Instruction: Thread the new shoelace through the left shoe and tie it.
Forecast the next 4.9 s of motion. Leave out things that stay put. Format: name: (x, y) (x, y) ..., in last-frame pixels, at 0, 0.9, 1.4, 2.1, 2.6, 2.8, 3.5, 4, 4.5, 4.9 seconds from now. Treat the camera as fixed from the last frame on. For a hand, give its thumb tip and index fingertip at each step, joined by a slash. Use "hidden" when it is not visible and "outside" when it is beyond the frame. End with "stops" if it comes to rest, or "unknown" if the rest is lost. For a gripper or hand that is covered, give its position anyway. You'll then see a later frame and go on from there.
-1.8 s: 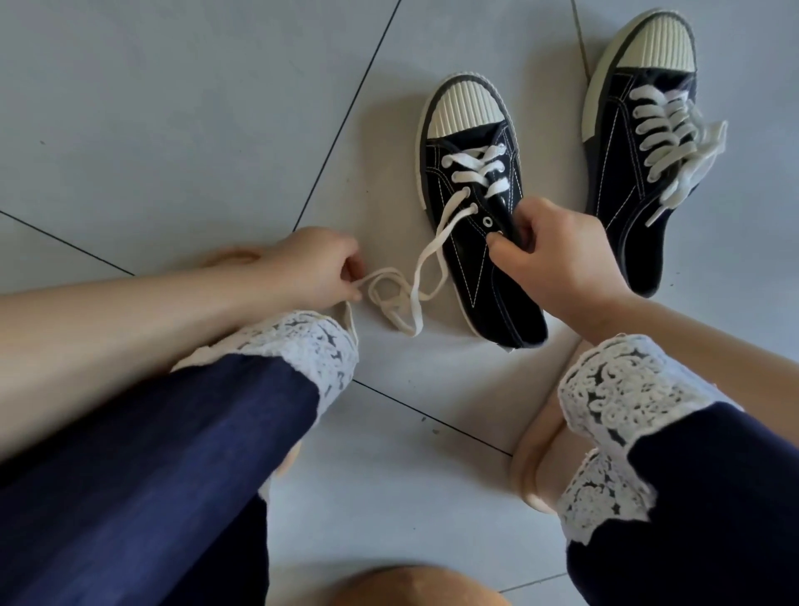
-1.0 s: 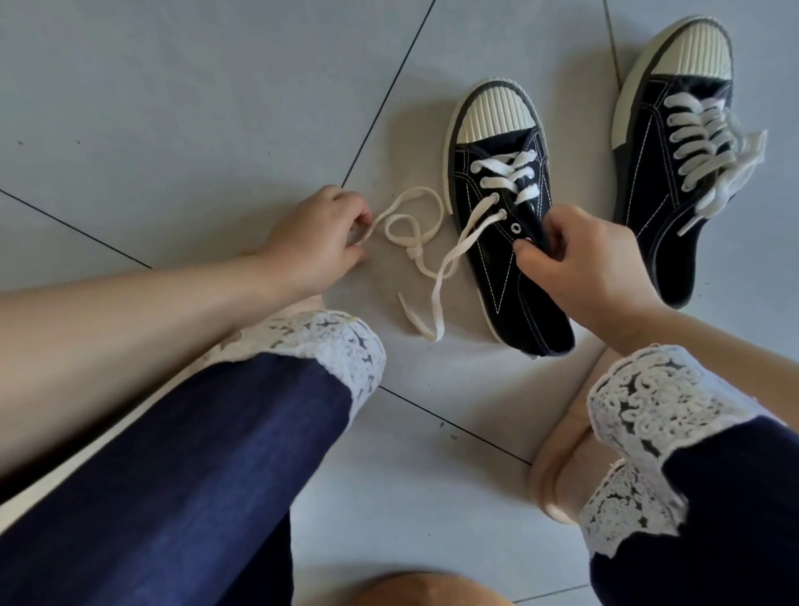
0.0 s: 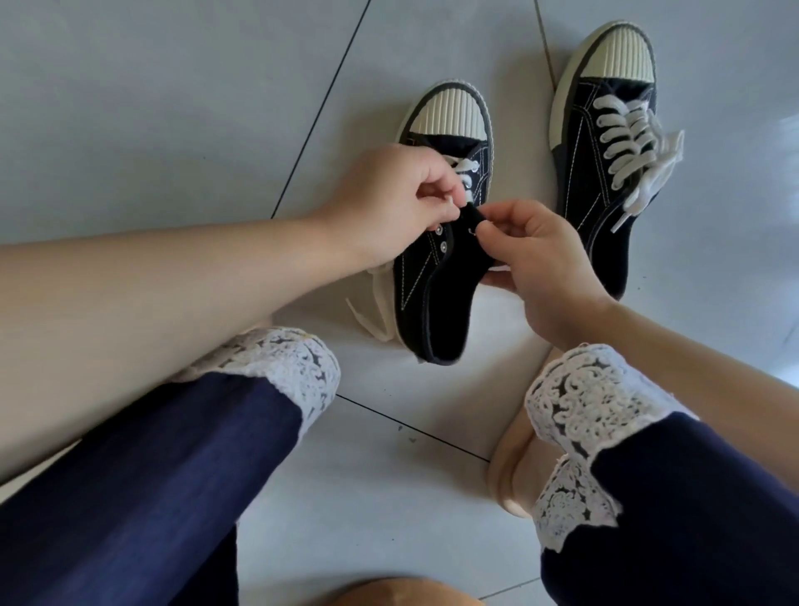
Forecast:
black canvas sneaker with white toe cap: (447, 244) (445, 245) (449, 245) (440, 244) (439, 240) (440, 238) (451, 229) (440, 226) stops
white flat shoelace: (459, 175) (459, 180) (460, 182) (455, 183) (456, 181) (459, 182) (468, 174) (497, 203) (515, 209) (455, 180)
left hand: (454, 204)/(462, 197) (443, 205)/(443, 213) (450, 205)/(446, 213) (442, 222)/(432, 206) (447, 204)/(446, 207) (454, 201)/(444, 200) (479, 251)/(482, 205) (467, 238)/(465, 204) (460, 250)/(457, 209) (461, 252)/(460, 198)
right hand: (475, 226)/(469, 216) (467, 231)/(462, 218) (467, 234)/(459, 220) (447, 227)/(457, 220) (449, 229)/(459, 224) (450, 233)/(459, 227) (489, 225)/(476, 222) (612, 162)/(620, 150) (717, 43)/(716, 27) (444, 223)/(475, 248)

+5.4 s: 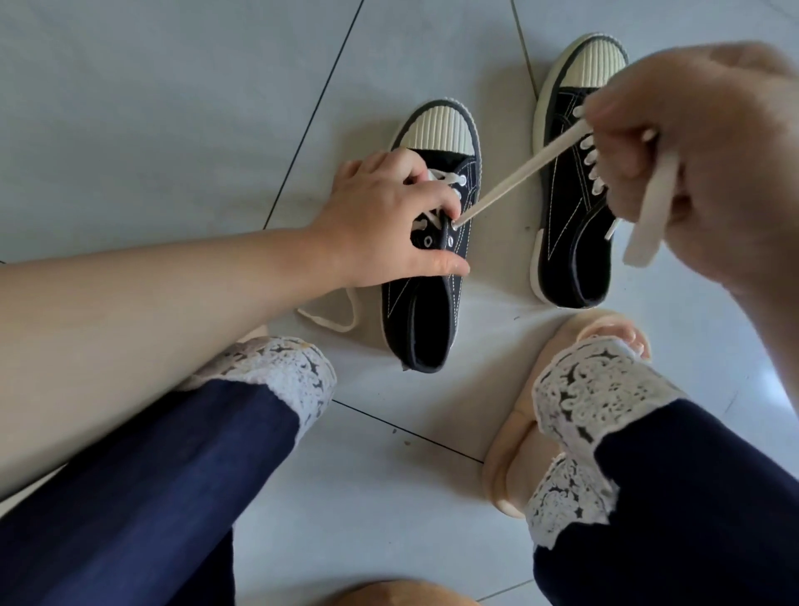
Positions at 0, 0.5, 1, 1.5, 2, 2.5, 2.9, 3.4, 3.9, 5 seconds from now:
black canvas sneaker with white toe cap: (431, 235) (426, 247) (420, 244) (418, 244) (417, 245) (409, 248) (409, 250) (414, 258) (422, 246) (421, 249)
white flat shoelace: (499, 191) (499, 198) (415, 225) (429, 217) (412, 209) (405, 217) (401, 215) (411, 213) (416, 210) (401, 233)
left hand: (462, 271)/(453, 210) (423, 298)/(439, 221) (403, 255)/(395, 216) (392, 248)/(399, 233) (394, 248)/(401, 233) (386, 256)/(395, 241) (388, 257)/(392, 240) (388, 253)/(405, 248) (405, 248)/(406, 245) (321, 199)/(321, 192)
right hand: (582, 107)/(622, 171) (588, 82)/(632, 167) (414, 234)/(413, 187) (479, 283)/(471, 260) (434, 223)/(417, 192) (429, 235)/(417, 208) (426, 238)/(410, 210) (416, 241)/(421, 211) (405, 263)/(413, 228) (425, 280)/(424, 235)

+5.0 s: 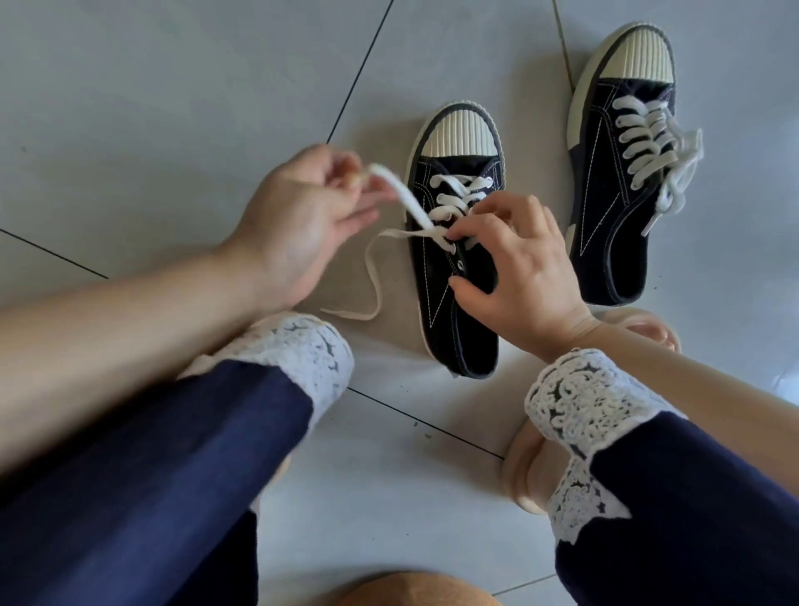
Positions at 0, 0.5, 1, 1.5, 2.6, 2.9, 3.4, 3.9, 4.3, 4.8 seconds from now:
black canvas sneaker with white toe cap: (452, 242) (452, 237) (453, 241) (451, 237) (454, 236) (456, 230) (460, 245) (470, 246) stops
white flat shoelace: (437, 225) (440, 225) (439, 228) (444, 210) (443, 216) (447, 202) (467, 199) stops
left hand: (357, 189)/(360, 181) (408, 266)/(396, 269) (383, 345)/(357, 347) (434, 260)/(417, 280) (394, 213)/(396, 218) (355, 94)/(370, 103) (467, 223)/(473, 238) (484, 229)/(461, 237) (500, 227)/(463, 248) (479, 224)/(467, 235)
right hand: (456, 273)/(456, 228) (468, 268)/(496, 200) (465, 264)/(494, 202) (460, 256)/(488, 212) (466, 252)/(486, 212) (480, 243)/(484, 236) (482, 245)/(486, 236) (490, 251)/(482, 240) stops

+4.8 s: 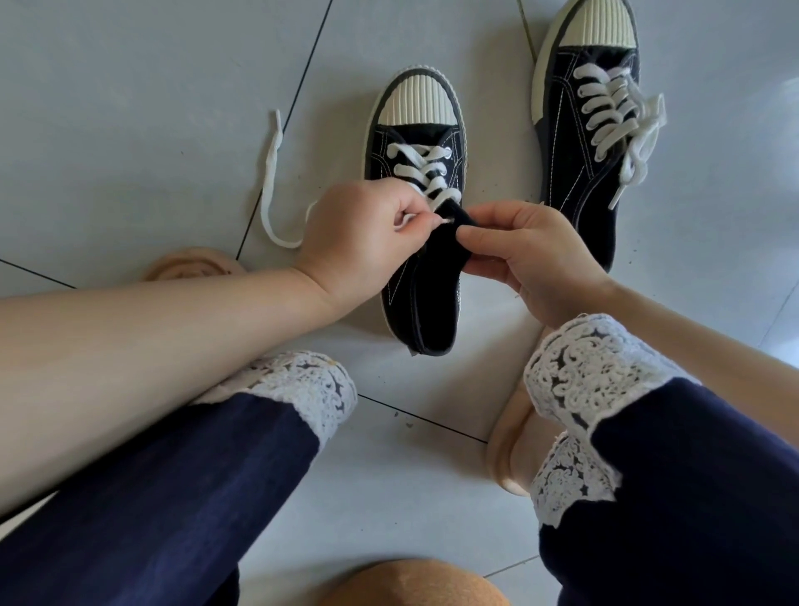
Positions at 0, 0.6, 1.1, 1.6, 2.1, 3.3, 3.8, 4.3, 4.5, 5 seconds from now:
black canvas sneaker with white toe cap: (437, 232) (439, 230) (441, 217) (442, 217) (441, 215) (434, 222) (428, 215) (422, 210) (416, 213) (408, 205)
white flat shoelace: (424, 175) (424, 173) (418, 177) (420, 176) (425, 170) (432, 159) (482, 197) (416, 172) (404, 170) (409, 172)
left hand: (439, 206)/(429, 218) (436, 205)/(425, 209) (444, 217)/(430, 219) (440, 207)/(423, 215) (435, 197)/(422, 198) (469, 249)/(445, 200) (458, 250)/(435, 200) (431, 242)/(397, 194) (411, 228)/(402, 205) (391, 232)/(393, 212)
right hand: (453, 235)/(443, 224) (453, 235)/(446, 223) (450, 237)/(445, 221) (449, 235)/(445, 219) (451, 234)/(442, 215) (468, 211)/(468, 209) (676, 57)/(698, 31) (441, 177)/(431, 165) (419, 196)/(409, 182) (413, 217)/(412, 212)

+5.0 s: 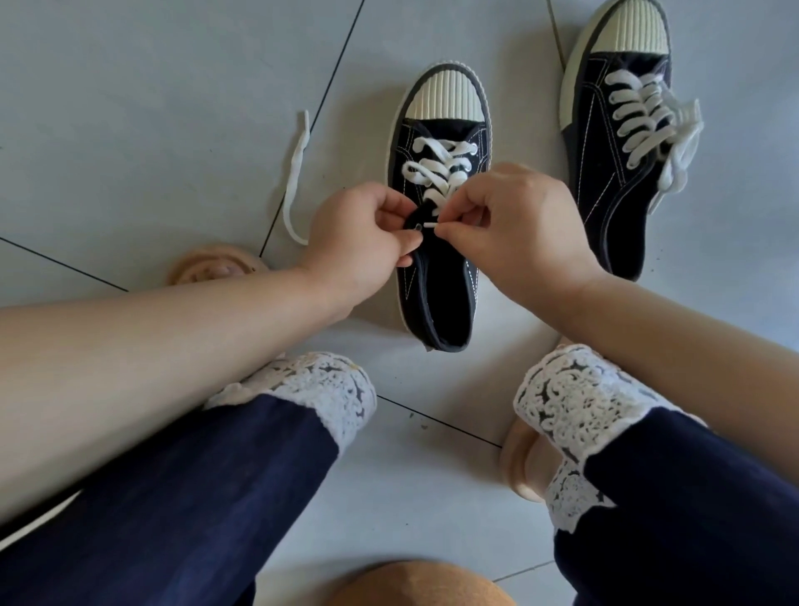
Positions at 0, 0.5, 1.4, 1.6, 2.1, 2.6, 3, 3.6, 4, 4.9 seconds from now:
black canvas sneaker with white toe cap: (434, 207) (428, 208) (423, 209) (419, 210) (435, 211) (443, 209) (443, 186) (443, 186) (440, 206) (437, 208)
white flat shoelace: (437, 175) (435, 173) (412, 216) (408, 217) (437, 191) (431, 191) (441, 171) (442, 180) (439, 190) (436, 195)
left hand: (415, 234)/(419, 215) (415, 239)/(422, 220) (315, 224)/(324, 231) (274, 247)/(286, 253) (379, 185)/(378, 228) (263, 2)/(279, 4) (461, 217)/(463, 254) (456, 244)/(479, 255) (390, 229)/(413, 237) (363, 310)/(359, 304)
right hand: (440, 220)/(439, 214) (430, 218)/(433, 214) (431, 245)/(434, 207) (431, 245)/(433, 205) (445, 246)/(467, 182) (459, 237)/(467, 198) (492, 152)/(475, 130) (455, 256)/(445, 229) (397, 334)/(396, 280) (413, 301)/(401, 299)

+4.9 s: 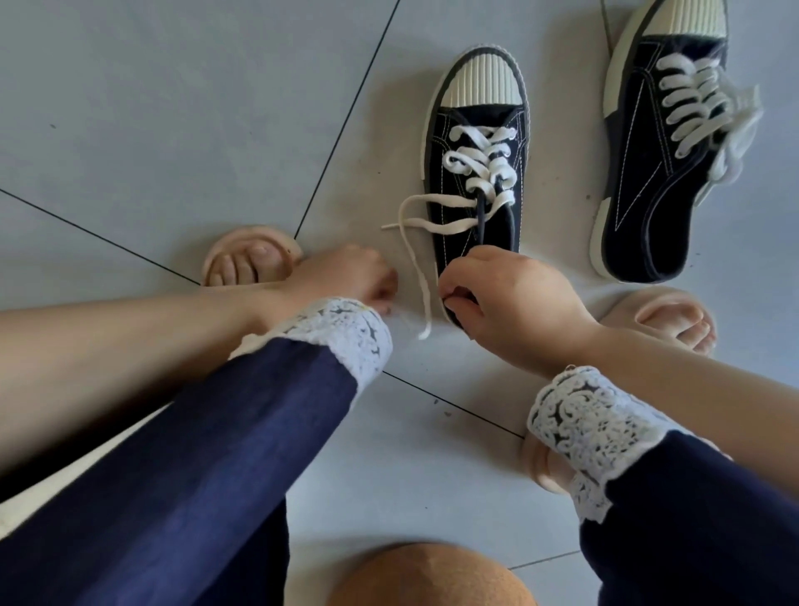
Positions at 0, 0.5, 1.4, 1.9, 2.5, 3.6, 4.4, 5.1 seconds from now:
black canvas sneaker with white toe cap: (477, 194) (480, 192) (503, 201) (503, 200) (491, 202) (481, 209) (477, 201) (478, 200)
white flat shoelace: (474, 181) (481, 177) (482, 157) (478, 161) (478, 152) (527, 209) (479, 163) (483, 209)
left hand: (393, 296)/(389, 290) (472, 248)/(477, 245) (495, 208)/(486, 215) (494, 212)/(488, 217) (505, 225)/(490, 199) (499, 233)/(488, 200) (475, 250)/(483, 182) (471, 241)/(487, 183)
right hand: (446, 288)/(434, 285) (441, 292)/(452, 304) (503, 234)/(502, 217) (519, 239)/(505, 217) (499, 227)/(500, 225) (705, 101)/(736, 84) (490, 216)/(498, 217) (521, 249)/(527, 255)

